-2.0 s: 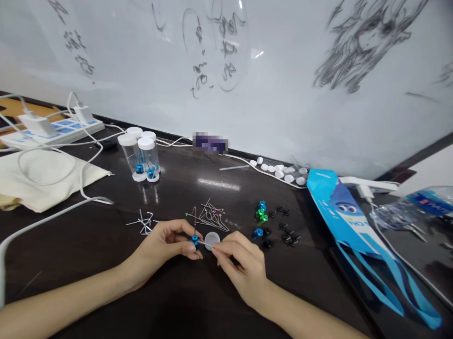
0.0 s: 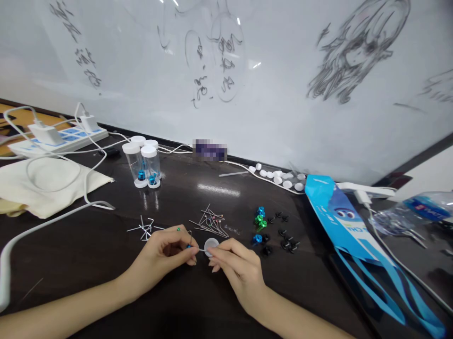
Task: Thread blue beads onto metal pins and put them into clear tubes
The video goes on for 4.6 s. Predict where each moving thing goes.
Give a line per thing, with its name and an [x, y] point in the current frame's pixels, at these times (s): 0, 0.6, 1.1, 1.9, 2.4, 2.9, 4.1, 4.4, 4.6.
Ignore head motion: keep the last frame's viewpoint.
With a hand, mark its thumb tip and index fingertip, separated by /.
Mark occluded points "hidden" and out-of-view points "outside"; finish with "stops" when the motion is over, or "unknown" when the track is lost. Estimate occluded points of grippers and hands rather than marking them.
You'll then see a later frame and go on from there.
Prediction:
right hand: [219, 259]/[206, 250] [215, 256]/[206, 254] [214, 258]/[206, 257] [210, 265]/[204, 257] [218, 260]/[206, 254] [216, 255]/[206, 253] [214, 259]/[203, 248] [220, 258]/[205, 252] [214, 259]/[205, 256]

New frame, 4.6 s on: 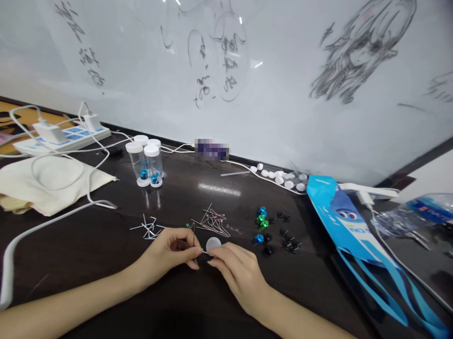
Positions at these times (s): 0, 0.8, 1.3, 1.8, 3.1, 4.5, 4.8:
round white plastic cap: [213, 246] [213, 246] [213, 246] [213, 246] [213, 246] [209, 258] [210, 256]
left hand: [206, 250]/[201, 256] [205, 256]/[203, 260] [206, 251]/[200, 257] [205, 249]/[199, 255] [206, 250]/[201, 256] [205, 254]/[202, 258] [205, 260]/[203, 260]

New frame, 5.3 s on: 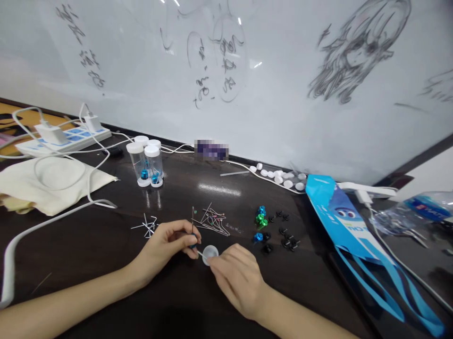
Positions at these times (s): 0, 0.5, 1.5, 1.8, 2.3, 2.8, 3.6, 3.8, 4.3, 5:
blue metallic bead with wire pin: [194, 245] [195, 228] [191, 227] [195, 238] [196, 245] [196, 237] [195, 231] [195, 233] [196, 235] [196, 245]
small silver hex key: [202, 254] [192, 274] [198, 264] [202, 265] stops
left hand: [200, 238]/[201, 240] [198, 230]/[204, 223] [195, 227]/[194, 228] [203, 242]/[200, 236] [205, 255]/[200, 253] [203, 246]/[206, 242] [200, 236]/[202, 227] [199, 239]/[200, 229] [197, 240]/[199, 230] [199, 251]/[200, 241]
right hand: [215, 267]/[206, 265] [202, 277]/[200, 277] [210, 270]/[203, 266] [219, 256]/[215, 250] [287, 222]/[291, 231] [289, 217]/[285, 223] [200, 300]/[200, 304] [208, 289]/[200, 295] [213, 278]/[203, 271] [218, 258]/[209, 254]

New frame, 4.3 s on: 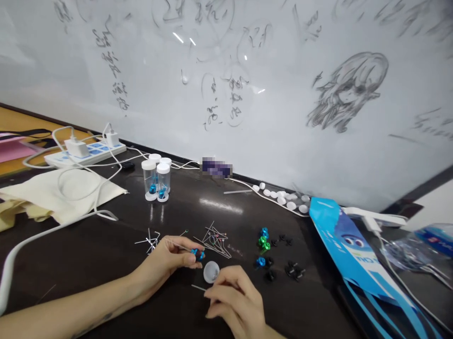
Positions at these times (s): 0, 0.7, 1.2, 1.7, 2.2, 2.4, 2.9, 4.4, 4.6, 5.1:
blue metallic bead with wire pin: [198, 254] [198, 266] [199, 273] [199, 275] [200, 277] [200, 279] [198, 268] stops
left hand: [200, 260]/[202, 249] [201, 272]/[202, 261] [202, 285]/[203, 270] [201, 287]/[203, 272] [201, 291]/[204, 275] [200, 293]/[203, 277] [200, 280]/[201, 265] [199, 281]/[201, 266] [198, 276]/[200, 263] [199, 275]/[201, 262]
right hand: [214, 303]/[205, 294] [219, 282]/[211, 276] [215, 285]/[211, 278] [213, 287]/[211, 278] [212, 288]/[211, 280] [212, 288]/[213, 279] [227, 278]/[212, 269] [212, 285]/[210, 276] [219, 284]/[213, 267] [224, 282]/[210, 267]

